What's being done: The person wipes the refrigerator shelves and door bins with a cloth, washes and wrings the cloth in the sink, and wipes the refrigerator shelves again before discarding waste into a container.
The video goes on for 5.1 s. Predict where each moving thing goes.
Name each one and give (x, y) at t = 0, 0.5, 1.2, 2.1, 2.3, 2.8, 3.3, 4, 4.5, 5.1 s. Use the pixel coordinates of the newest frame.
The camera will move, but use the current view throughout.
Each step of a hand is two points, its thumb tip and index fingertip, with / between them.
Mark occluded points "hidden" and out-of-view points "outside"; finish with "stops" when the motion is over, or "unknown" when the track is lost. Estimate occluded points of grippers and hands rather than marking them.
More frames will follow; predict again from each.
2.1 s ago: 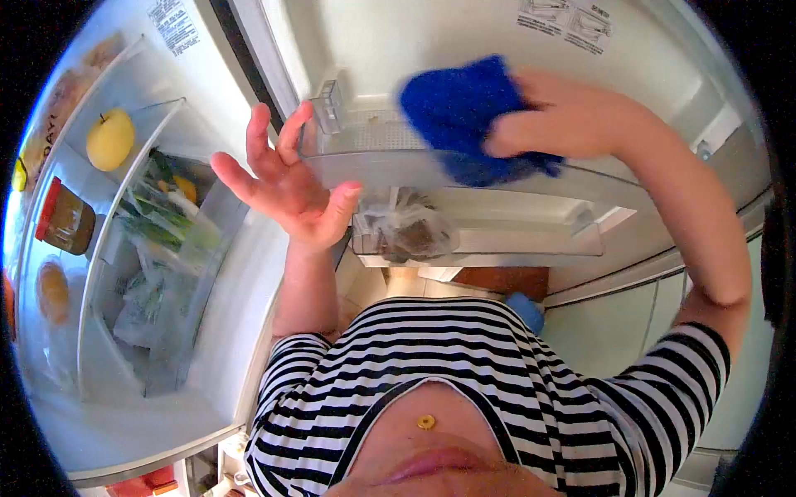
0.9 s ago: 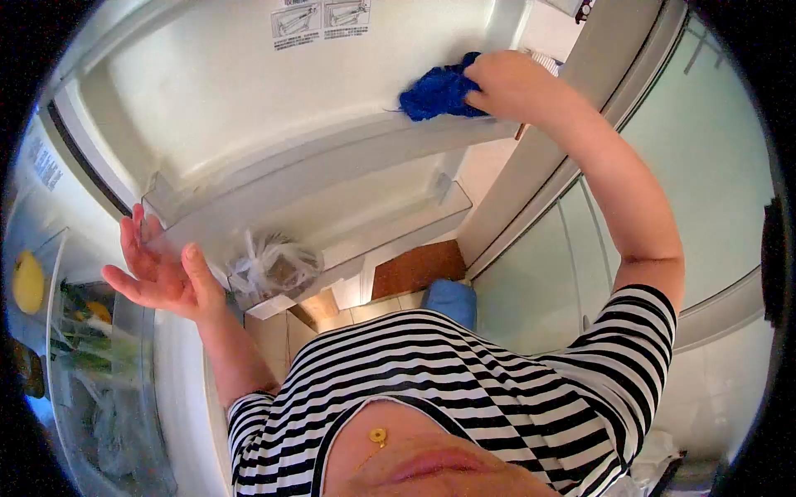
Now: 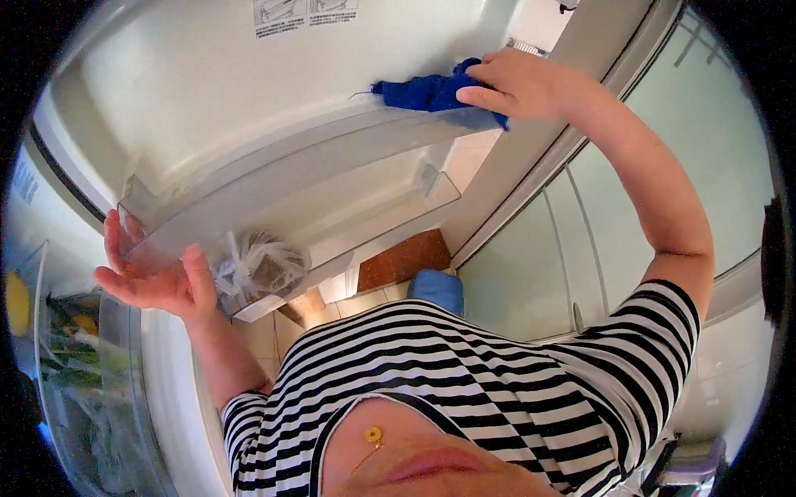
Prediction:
blue cloth: (438, 94) (361, 114) (396, 110) (332, 127) (305, 135) (246, 173) (254, 174) (242, 112) (236, 159) (185, 194)
left hand: (182, 235)/(89, 272) (172, 228)/(84, 256) (187, 227)/(81, 252) (180, 215)/(88, 222) (185, 210)/(94, 213) (215, 210)/(111, 211) (203, 231)/(114, 215) (197, 231)/(113, 212) (198, 223)/(107, 213) (180, 250)/(112, 208)
right hand: (461, 86)/(479, 80) (347, 93)/(359, 86) (379, 95)/(375, 87) (326, 149)/(320, 102) (298, 173)/(284, 126) (275, 118)/(212, 103) (253, 159)/(201, 178) (297, 92)/(236, 87) (295, 146)/(182, 158) (198, 198)/(165, 190)

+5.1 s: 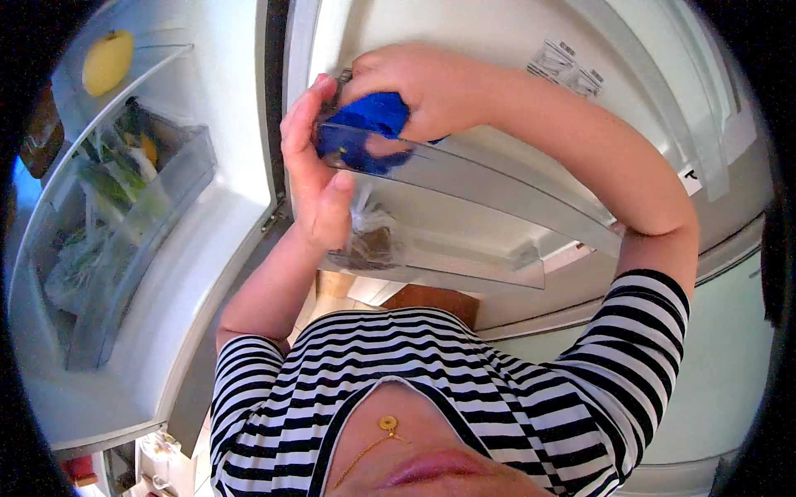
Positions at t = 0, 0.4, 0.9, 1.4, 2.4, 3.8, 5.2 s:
blue cloth: (367, 130) (346, 113) (432, 82) (632, 174) outside hidden hidden
left hand: (353, 174)/(304, 83) (348, 180)/(285, 85) (280, 203)/(247, 125) (321, 273)/(279, 186) outside outside unknown
right hand: (377, 143)/(350, 112) (351, 133)/(362, 98) (431, 76)/(419, 39) (631, 179)/(662, 128) outside unknown

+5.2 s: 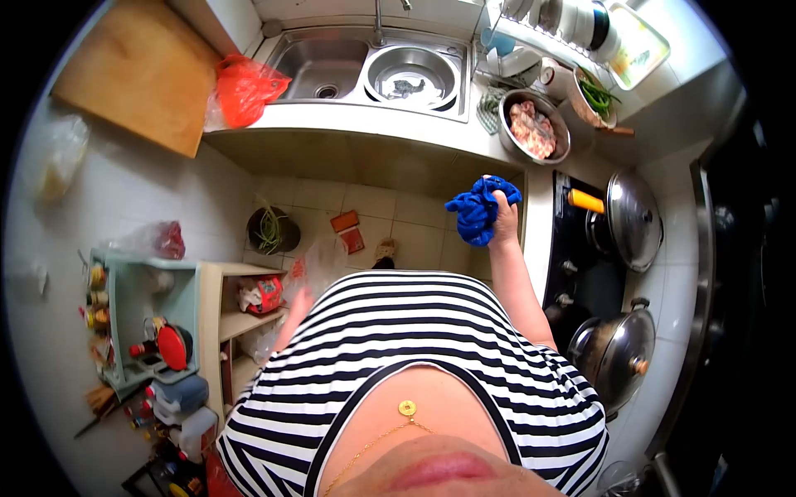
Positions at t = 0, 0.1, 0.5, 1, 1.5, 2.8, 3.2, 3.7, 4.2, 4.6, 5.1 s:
blue cloth: (481, 207) (482, 163) (459, 72) (459, 82) (437, 66) (406, 73) (408, 81) (408, 65) (408, 60) (411, 84) (419, 67)
steel wool scrubber: (404, 88) (404, 88) (404, 88) (415, 94) (355, 52) (280, 30) stops
left hand: (311, 280)/(310, 277) (327, 219)/(326, 218) (396, 97)/(400, 85) (413, 103)/(422, 94) (347, 60)/(351, 50) (392, 76)/(397, 73) (394, 95)/(405, 87) (389, 84)/(393, 78) (380, 47)/(386, 46) (395, 84)/(401, 75) (433, 62)/(435, 62)
right hand: (495, 182)/(486, 172) (493, 138)/(484, 131) (466, 56)/(458, 57) (462, 69)/(457, 71) (440, 55)/(433, 60) (424, 85)/(422, 84) (421, 102)/(419, 100) (420, 43)/(419, 46) (440, 56)/(439, 58) (425, 78)/(428, 85) (428, 72)/(422, 76)

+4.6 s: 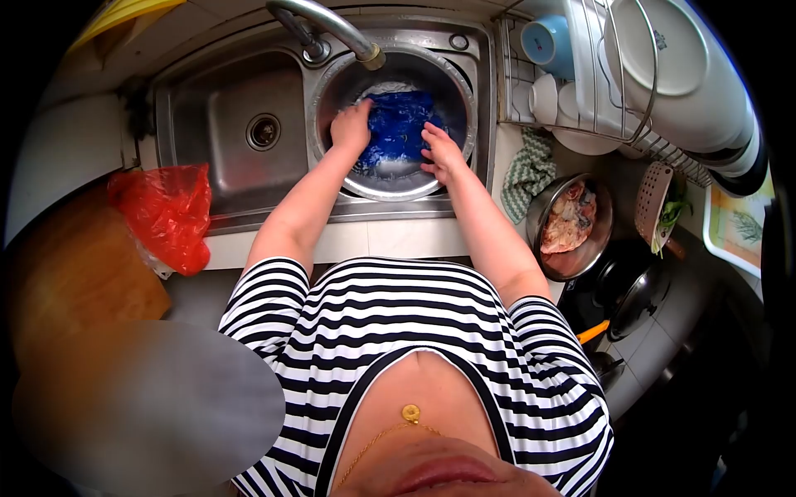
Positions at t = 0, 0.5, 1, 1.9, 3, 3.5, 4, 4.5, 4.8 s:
blue cloth: (396, 127) (409, 120) (398, 124) (384, 174) (388, 134) (395, 127) (422, 129) (419, 171) (390, 155)
left hand: (367, 124)/(372, 100) (442, 140)/(444, 136) (372, 133)/(374, 123) (328, 179)/(331, 172) (383, 153)/(378, 108) (370, 152)/(365, 120) (396, 141)/(394, 107) (415, 187)/(420, 150) (376, 137)/(378, 122)
right hand: (420, 125)/(423, 120) (423, 109)/(413, 116) (416, 138)/(425, 115) (443, 178)/(445, 167) (393, 135)/(391, 130) (392, 163)/(390, 157) (470, 120)/(446, 110) (417, 128)/(398, 139) (389, 149)/(378, 143)

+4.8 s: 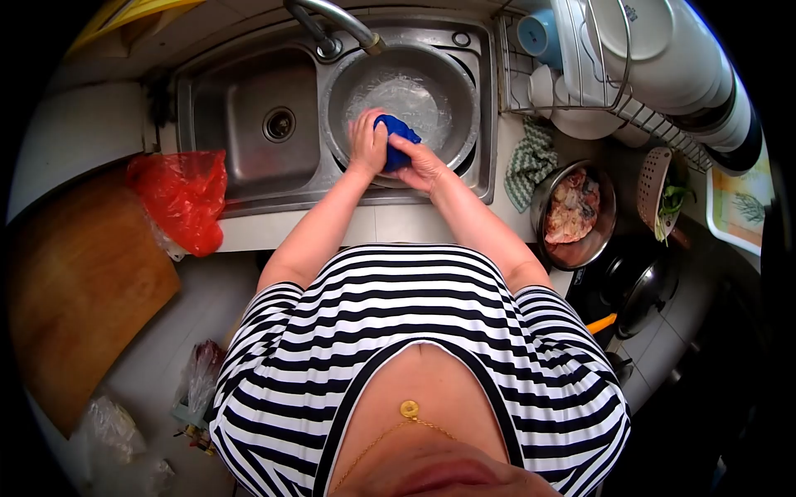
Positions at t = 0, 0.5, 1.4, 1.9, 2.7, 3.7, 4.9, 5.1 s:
blue cloth: (397, 140) (456, 154) (440, 175) (432, 181) (455, 163) (290, 142) (333, 117) (399, 146)
round steel basin: (402, 112) (403, 115) (369, 129) (363, 133) (393, 126) (400, 114) stops
left hand: (384, 123)/(386, 111) (341, 87)/(331, 67) (365, 53)/(361, 43) (377, 67)/(361, 38) (325, 134)/(314, 111) (256, 130)/(280, 86) (248, 57)/(272, 53) (282, 8)/(300, 10)
right hand: (395, 132)/(385, 129) (445, 160)/(448, 147) (436, 184)/(435, 179) (431, 191)/(428, 182) (447, 178)/(453, 157) (285, 151)/(282, 144) (326, 135)/(346, 109) (407, 125)/(409, 135)

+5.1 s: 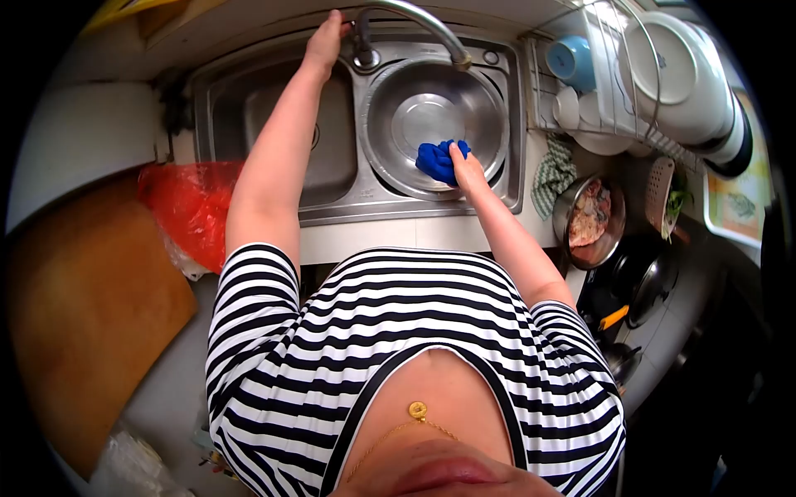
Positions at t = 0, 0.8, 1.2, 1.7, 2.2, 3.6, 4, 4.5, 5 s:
blue cloth: (440, 160) (456, 120) (468, 125) (494, 128) (482, 112) (442, 133) (456, 133) (442, 135) (470, 153)
metal faucet handle: (352, 31) (361, 46) stops
left hand: (332, 12)/(345, 16) (452, 115)/(448, 93) (445, 102)/(445, 93) (430, 124)/(431, 118) (413, 87)/(418, 79) (426, 126)/(417, 95) (441, 141)/(450, 131) (430, 109)/(421, 105) (492, 174)/(498, 163)
right hand: (451, 140)/(447, 150) (477, 101)/(464, 91) (501, 107)/(488, 103) (568, 110)/(550, 96) (546, 113)/(543, 102) (478, 134)/(482, 119) (480, 122)/(457, 127) (463, 120)/(459, 121) (483, 124)/(459, 126)

